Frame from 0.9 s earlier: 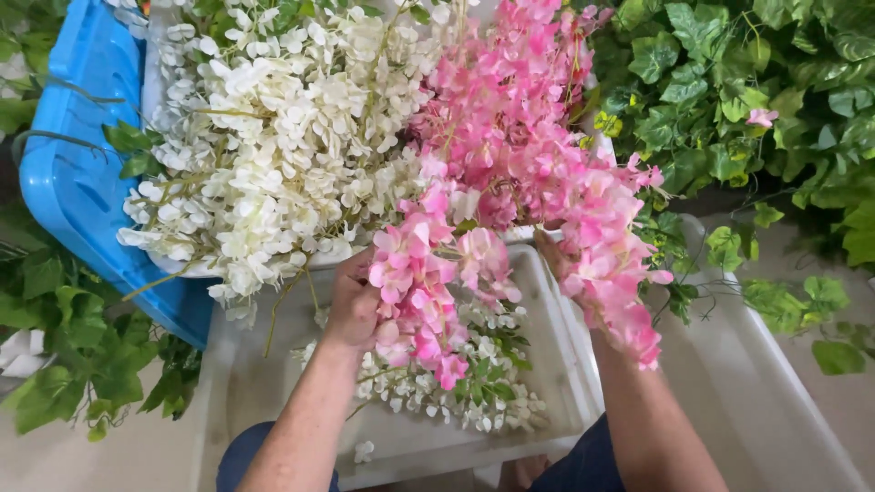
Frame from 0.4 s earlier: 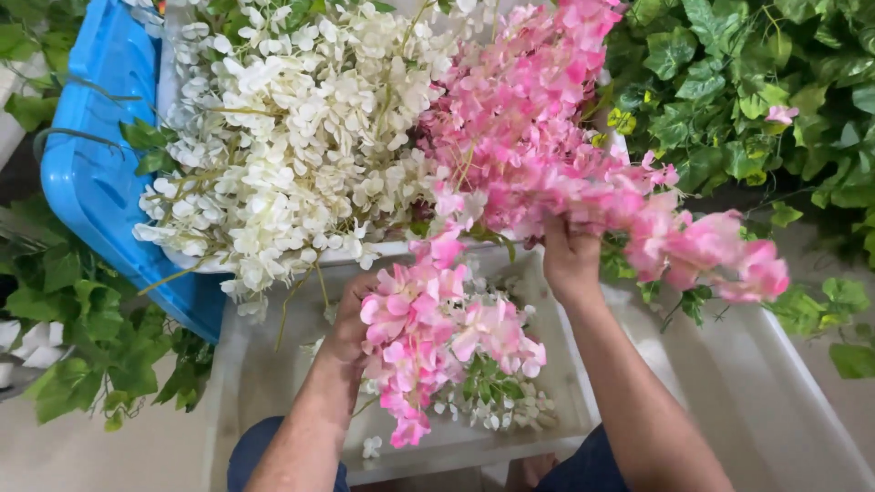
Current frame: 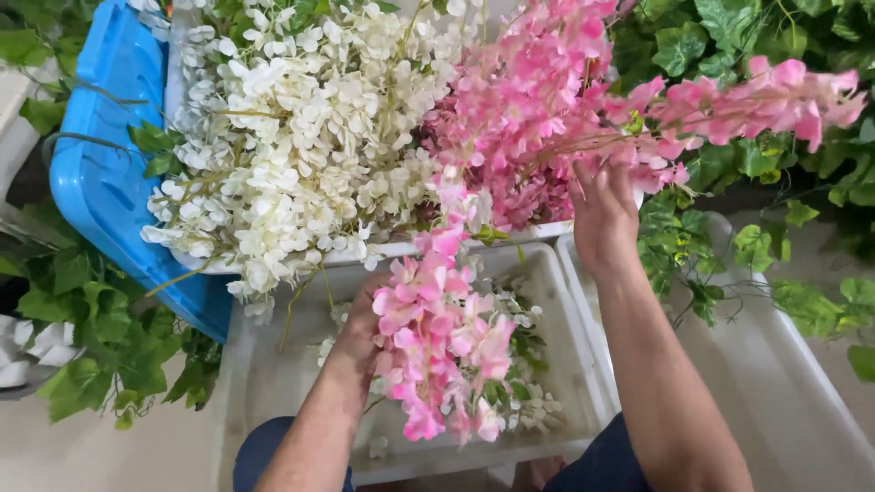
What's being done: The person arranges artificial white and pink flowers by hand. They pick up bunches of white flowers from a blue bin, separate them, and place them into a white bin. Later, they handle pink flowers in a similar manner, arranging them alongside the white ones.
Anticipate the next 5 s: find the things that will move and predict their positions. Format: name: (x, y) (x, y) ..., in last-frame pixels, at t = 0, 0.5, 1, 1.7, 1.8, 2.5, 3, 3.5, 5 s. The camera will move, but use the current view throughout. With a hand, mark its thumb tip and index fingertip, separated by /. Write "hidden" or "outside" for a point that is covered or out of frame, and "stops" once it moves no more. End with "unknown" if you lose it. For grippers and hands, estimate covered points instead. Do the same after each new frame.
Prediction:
pink artificial flower bunch: (437, 335) (503, 362) (495, 362) (488, 287) (478, 276) (462, 274) (505, 261) (528, 223) (520, 176)
long pink artificial flower spray: (711, 116) (690, 147) (663, 172) stops
white flower sprig with green leaves: hidden (472, 177) (471, 158) (471, 158) (471, 158) (471, 158) (460, 156) (436, 137) (448, 161)
left hand: (399, 296)/(414, 295) (492, 363)/(494, 365) (476, 353)/(479, 353) (454, 282)/(446, 280) (446, 273)/(444, 272) (414, 245)/(447, 239) (439, 267)/(445, 248) (430, 246)/(431, 225) (447, 270)/(439, 232)
right hand: (602, 170)/(614, 152) (538, 191)/(533, 176) (523, 224)/(518, 210) (525, 206)/(528, 187) (511, 216)/(522, 194) (482, 249)/(493, 226) (510, 254)/(494, 230) (528, 235)/(527, 214) (503, 218)/(506, 209)

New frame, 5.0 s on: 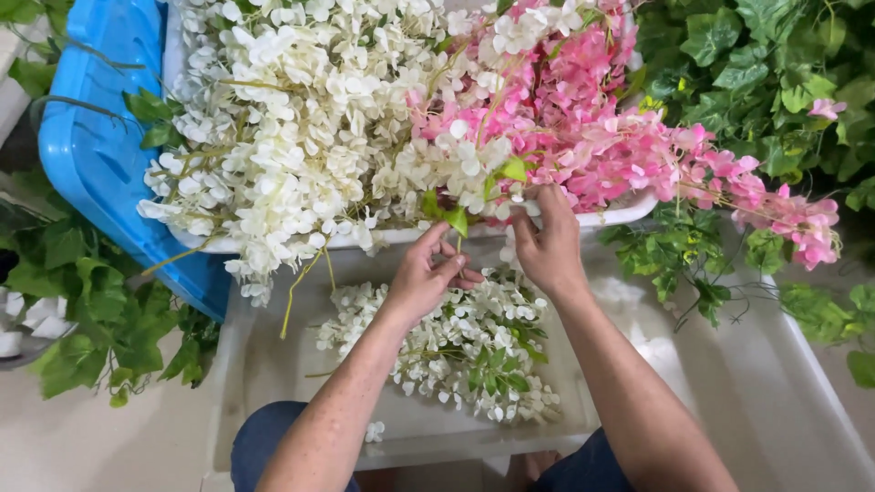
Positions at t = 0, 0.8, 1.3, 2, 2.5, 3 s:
white flower sprig with green leaves: (472, 148) (474, 157) (472, 158) (462, 157) (450, 166) (449, 167)
left hand: (458, 262)/(451, 221) (467, 267)/(468, 228) (470, 274)/(477, 232) (467, 269)/(471, 226) (457, 255)/(459, 213) (451, 252)/(448, 204)
right hand: (519, 210)/(523, 201) (503, 204)/(508, 182) (486, 217)/(495, 195) (472, 230)/(476, 207) (472, 243)/(470, 200) (487, 263)/(478, 198)

